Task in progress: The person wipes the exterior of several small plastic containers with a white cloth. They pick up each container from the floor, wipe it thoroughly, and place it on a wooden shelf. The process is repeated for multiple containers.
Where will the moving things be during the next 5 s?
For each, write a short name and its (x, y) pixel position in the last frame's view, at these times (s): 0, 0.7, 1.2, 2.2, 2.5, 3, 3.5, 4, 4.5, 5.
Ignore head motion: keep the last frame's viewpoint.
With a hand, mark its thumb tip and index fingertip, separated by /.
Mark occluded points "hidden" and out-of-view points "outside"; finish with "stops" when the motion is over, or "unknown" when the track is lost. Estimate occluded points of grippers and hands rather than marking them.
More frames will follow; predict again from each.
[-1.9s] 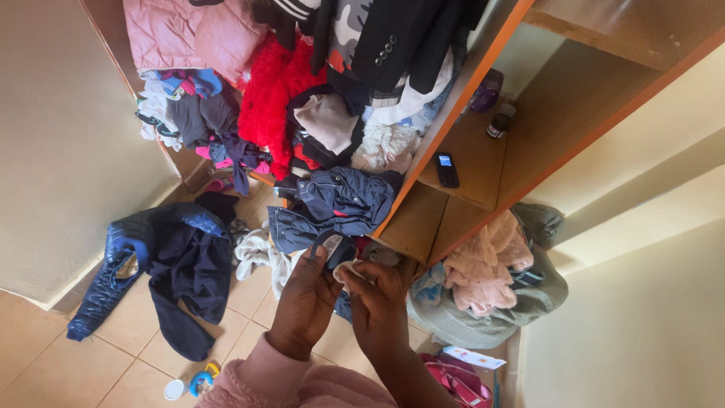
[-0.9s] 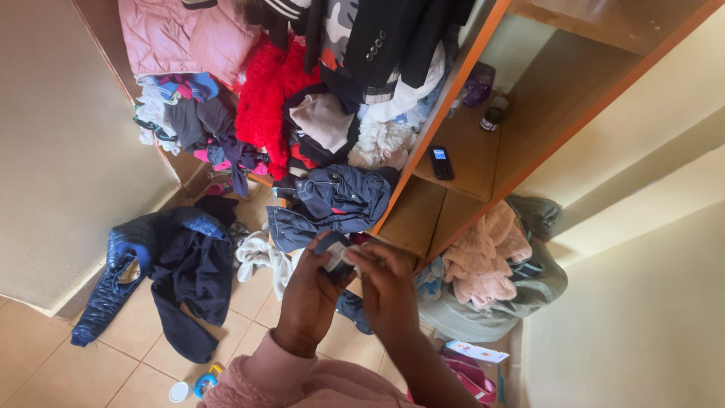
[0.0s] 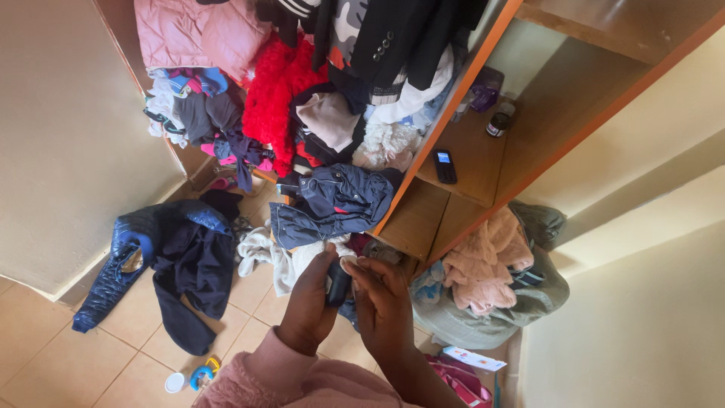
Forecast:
white wiping cloth: (348, 263) (345, 268) (351, 264) (356, 261) (355, 259) (352, 259) (373, 251) (388, 238) (386, 212) (398, 224)
small dark round jar: (338, 282) (342, 278) (346, 251) (350, 250) (343, 254) (345, 252) (361, 258) (373, 247) (369, 228) (398, 240)
left hand: (321, 248)/(336, 253) (322, 252)/(358, 256) (328, 250)/(362, 245) (346, 259)/(355, 234) (348, 271)/(348, 234) (349, 275)/(349, 236) (362, 277)/(363, 239) (366, 261)/(375, 231) (372, 241)/(381, 218) (388, 254)/(397, 221)
right hand: (357, 284)/(346, 265) (360, 290)/(347, 271) (357, 282)/(353, 259) (367, 269)/(359, 257) (368, 267)/(358, 255) (365, 268)/(354, 254) (385, 265)/(373, 248) (398, 253)/(389, 233) (387, 240)/(388, 214) (408, 242)/(401, 226)

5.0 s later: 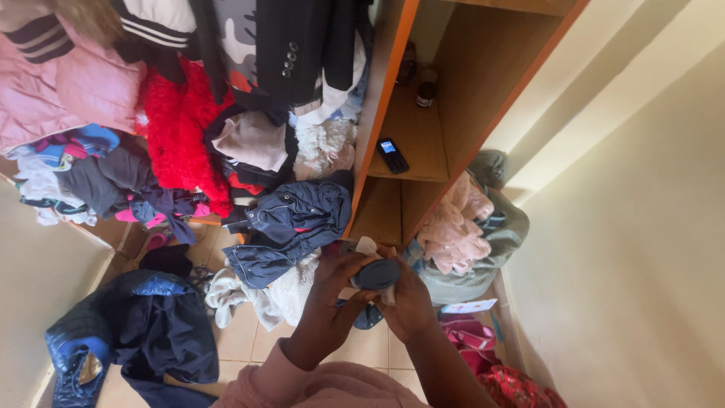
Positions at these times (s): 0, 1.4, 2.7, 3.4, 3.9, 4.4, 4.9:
white wiping cloth: (369, 252) (438, 145) hidden (438, 110) (338, 254) outside outside
small dark round jar: (375, 275) (439, 111) (411, 77) (419, 70) hidden hidden hidden
left hand: (371, 295)/(367, 259) (435, 130)/(426, 100) (418, 87)/(413, 77) (441, 110)/(428, 92) (341, 260)/(326, 250) outside outside
right hand: (386, 267)/(373, 251) (442, 130)/(452, 110) (415, 89)/(420, 83) (455, 97)/(452, 94) (343, 230)/(331, 230) outside outside

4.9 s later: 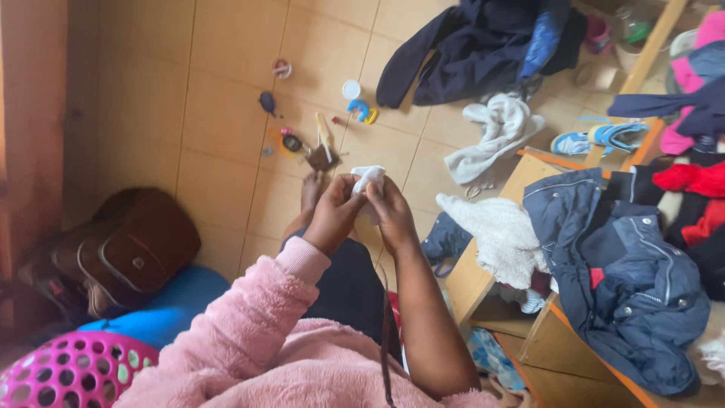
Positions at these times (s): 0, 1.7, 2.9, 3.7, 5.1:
white wiping cloth: (367, 179) (334, 99) (424, 169) (564, 280) outside
clear jar with blue lid: (267, 103) (328, 94) (377, 135) (489, 201) (577, 338)
left hand: (365, 192)/(364, 185) (332, 113)/(329, 110) (356, 154)/(382, 141) (480, 244)/(561, 211) (601, 356)/(660, 382)
right hand: (374, 189)/(367, 178) (337, 86)/(333, 82) (442, 176)/(447, 137) (549, 312)/(590, 277) outside

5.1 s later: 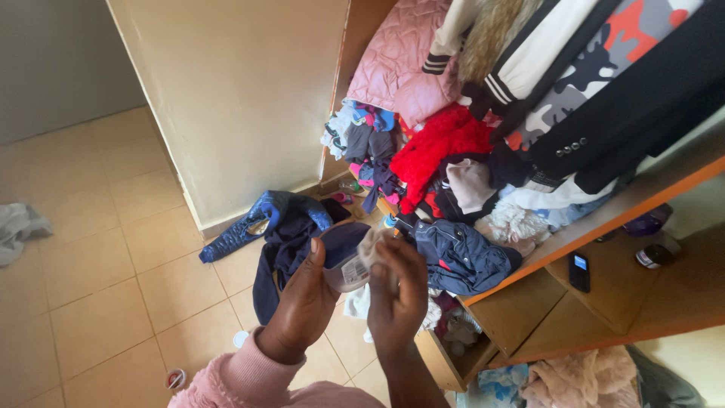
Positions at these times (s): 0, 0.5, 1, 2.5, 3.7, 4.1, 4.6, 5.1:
white wiping cloth: (373, 246) (356, 242) (354, 260) (337, 298) (362, 259) (324, 286) (232, 290) (178, 281)
clear jar with blue lid: (344, 257) (333, 252) (336, 257) (333, 261) (343, 282) (320, 265) (214, 294) (164, 315)
left hand: (312, 241)/(354, 231) (297, 237)/(335, 221) (305, 241)/(343, 230) (302, 244)/(342, 248) (322, 252)/(342, 240) (299, 272)/(318, 238) (236, 325)/(219, 249) (191, 334)/(159, 272)
right hand: (370, 268)/(371, 253) (354, 266)/(353, 251) (351, 283)/(349, 267) (345, 318)/(344, 293) (369, 289)/(364, 260) (334, 302)/(326, 279) (257, 307)/(227, 298) (211, 294)/(181, 284)

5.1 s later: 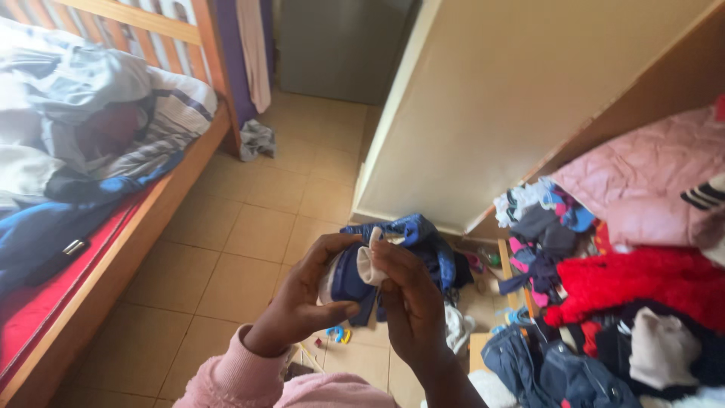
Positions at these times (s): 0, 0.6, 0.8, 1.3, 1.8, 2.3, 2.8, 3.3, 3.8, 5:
white wiping cloth: (369, 261) (355, 277) (362, 268) (335, 282) (347, 266) (324, 291) (322, 285) (349, 254) (332, 270) (332, 262)
clear jar with blue lid: (344, 280) (339, 281) (344, 284) (324, 281) (331, 295) (310, 292) (312, 287) (333, 281) (322, 272) (322, 289)
left hand: (357, 311)/(357, 243) (317, 269)/(351, 248) (319, 268)/(353, 252) (305, 267)/(341, 256) (300, 276)/(339, 265) (284, 271)/(327, 264) (285, 266)/(324, 262) (304, 253)/(342, 255) (299, 251)/(340, 249) (290, 262)/(332, 261)
right hand: (383, 288)/(373, 265) (367, 298)/(357, 280) (369, 300)/(359, 283) (353, 300)/(341, 288) (354, 289)/(344, 276) (337, 307)/(326, 292) (330, 291)/(323, 279) (349, 269)/(344, 256) (338, 283)/(330, 271) (335, 280)/(328, 271)

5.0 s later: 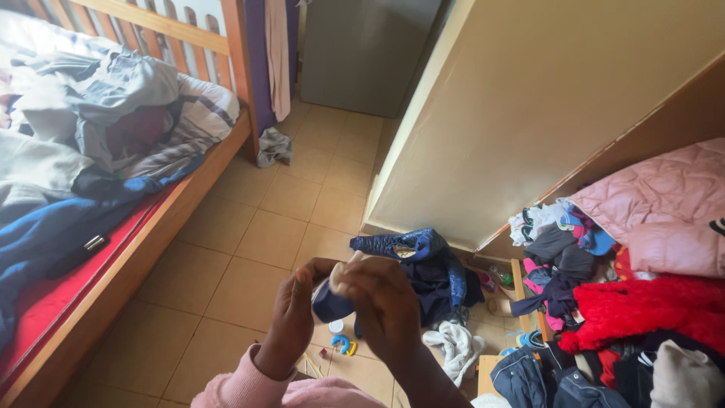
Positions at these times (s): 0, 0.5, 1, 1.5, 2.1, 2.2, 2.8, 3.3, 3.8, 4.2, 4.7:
white wiping cloth: (343, 273) (327, 291) (327, 285) (336, 283) (324, 285) (335, 287) (318, 309) (341, 300) (314, 303) (319, 300) (332, 295)
clear jar with blue lid: (331, 299) (320, 288) (319, 298) (321, 306) (317, 315) (317, 314) (324, 297) (319, 310) (302, 319) (306, 314) (313, 320)
left hand: (301, 270)/(343, 271) (297, 267)/(341, 269) (297, 268)/(341, 272) (295, 272)/(340, 277) (290, 277)/(334, 287) (287, 276)/(335, 286) (299, 261)/(345, 280) (329, 346)/(345, 280) (317, 350)/(343, 290) stops
right hand: (345, 292)/(339, 283) (329, 304)/(323, 299) (335, 300)/(328, 293) (334, 303)/(327, 295) (327, 306)/(323, 299) (330, 307)/(325, 301) (312, 325)/(312, 312) (336, 320)/(334, 305) (308, 319)/(312, 307) (312, 313)/(319, 303) (315, 311)/(323, 302)

